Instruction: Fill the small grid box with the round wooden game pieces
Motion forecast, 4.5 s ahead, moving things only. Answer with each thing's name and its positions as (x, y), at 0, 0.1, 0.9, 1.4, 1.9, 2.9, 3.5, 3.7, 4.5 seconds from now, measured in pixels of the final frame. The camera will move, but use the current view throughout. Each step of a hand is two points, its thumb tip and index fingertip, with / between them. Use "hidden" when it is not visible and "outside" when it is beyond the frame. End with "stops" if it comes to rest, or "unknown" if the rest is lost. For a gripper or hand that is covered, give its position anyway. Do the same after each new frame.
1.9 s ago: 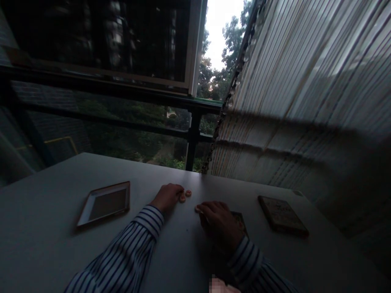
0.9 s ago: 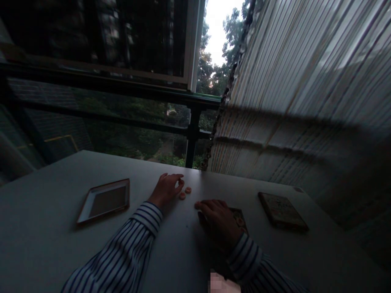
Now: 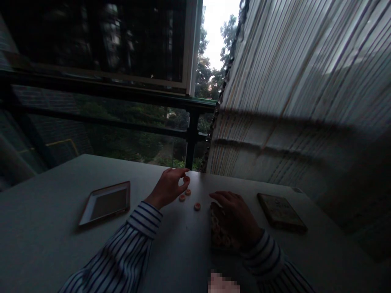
round wooden game piece: (186, 179) (188, 180) (205, 191) (219, 195) (224, 196) (227, 197) stops
left hand: (188, 181)/(190, 171) (190, 182)/(192, 173) (207, 193)/(211, 182) (221, 195)/(222, 185) (226, 198)/(227, 187) (228, 202)/(229, 189) (229, 193)/(229, 190) (229, 193)/(231, 192) (230, 192)/(232, 193)
right hand: (215, 204)/(209, 197) (217, 204)/(212, 196) (229, 199)/(223, 198) (235, 198)/(231, 199) (231, 197)/(229, 199) (233, 197)/(228, 195) stops

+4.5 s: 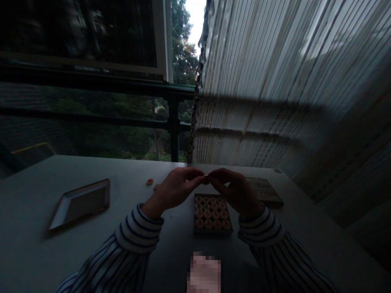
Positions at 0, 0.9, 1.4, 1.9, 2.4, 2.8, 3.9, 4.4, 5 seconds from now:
left hand: (206, 177)/(209, 178) (205, 177)/(208, 179) (205, 177)/(208, 179) (205, 176)/(208, 180) (207, 180)/(207, 177) (205, 178)/(207, 177) (203, 178)/(205, 179) (203, 181)/(206, 183) (197, 183)/(200, 184)
right hand: (211, 181)/(207, 179) (210, 181)/(208, 181) (210, 180)/(209, 179) (210, 180)/(209, 179) (211, 179)/(210, 179) (211, 181)/(209, 179) (205, 189)/(203, 181) (204, 191)/(202, 185) (206, 189)/(204, 185)

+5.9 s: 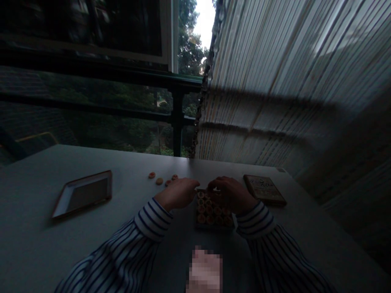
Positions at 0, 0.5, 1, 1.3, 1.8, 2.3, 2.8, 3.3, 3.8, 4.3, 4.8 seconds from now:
left hand: (196, 191)/(200, 186) (195, 192)/(200, 187) (195, 193)/(201, 188) (195, 194)/(201, 189) (194, 194)/(201, 188) (195, 194)/(200, 189) (194, 195)/(200, 189) (194, 194)/(200, 188) (189, 175)/(192, 170) (180, 164)/(182, 166) (178, 165)/(179, 165)
right hand: (211, 194)/(209, 192) (213, 198)/(209, 196) (212, 199)/(210, 200) (212, 201)/(209, 200) (213, 201)/(211, 201) (213, 201)/(213, 203) (214, 201)/(212, 203) (213, 200)/(211, 198) (220, 185)/(218, 188) (221, 177)/(219, 178) (219, 179)/(216, 180)

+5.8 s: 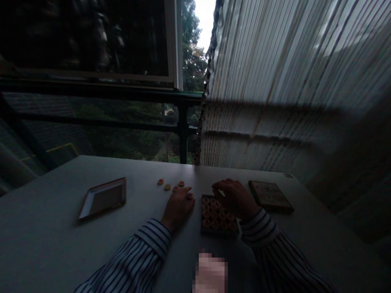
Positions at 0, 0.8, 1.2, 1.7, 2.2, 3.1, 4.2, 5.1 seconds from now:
round wooden game piece: (189, 196) (189, 196) (189, 197) (191, 195) (198, 193) (203, 196) stops
left hand: (192, 199)/(193, 189) (192, 197)/(193, 194) (192, 195)/(193, 196) (194, 196)/(195, 196) (200, 193)/(200, 189) (205, 199)/(204, 194) (203, 195)/(205, 195) (202, 194)/(204, 194)
right hand: (215, 191)/(212, 190) (217, 195)/(213, 189) (216, 198)/(212, 190) (214, 194)/(212, 189) (216, 193)/(213, 188) (204, 194)/(204, 196) (206, 196)/(206, 197) (207, 201)/(204, 197)

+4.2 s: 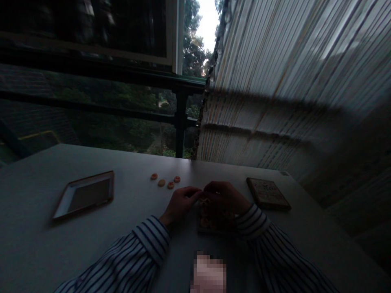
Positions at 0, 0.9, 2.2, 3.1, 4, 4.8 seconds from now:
right hand: (205, 194)/(204, 194) (206, 199)/(202, 194) (206, 202)/(205, 201) (207, 202)/(207, 204) stops

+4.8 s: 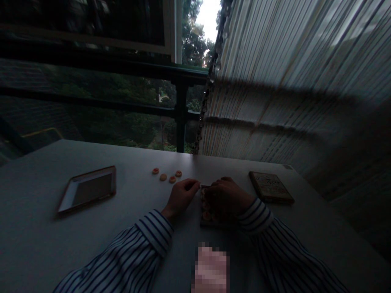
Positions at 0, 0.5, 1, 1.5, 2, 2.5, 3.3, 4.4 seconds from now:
left hand: (200, 184)/(201, 185) (200, 184)/(201, 185) (200, 184)/(202, 185) (200, 184)/(201, 185) (199, 183)/(200, 185) (198, 183)/(200, 185) (194, 187)/(193, 188) (173, 182)/(176, 178)
right hand: (210, 198)/(209, 199) (211, 198)/(209, 199) (211, 197)/(209, 198) (212, 193)/(208, 189) (220, 173)/(215, 171) (221, 172)/(216, 169) (226, 168)/(220, 165) (195, 183)/(190, 179)

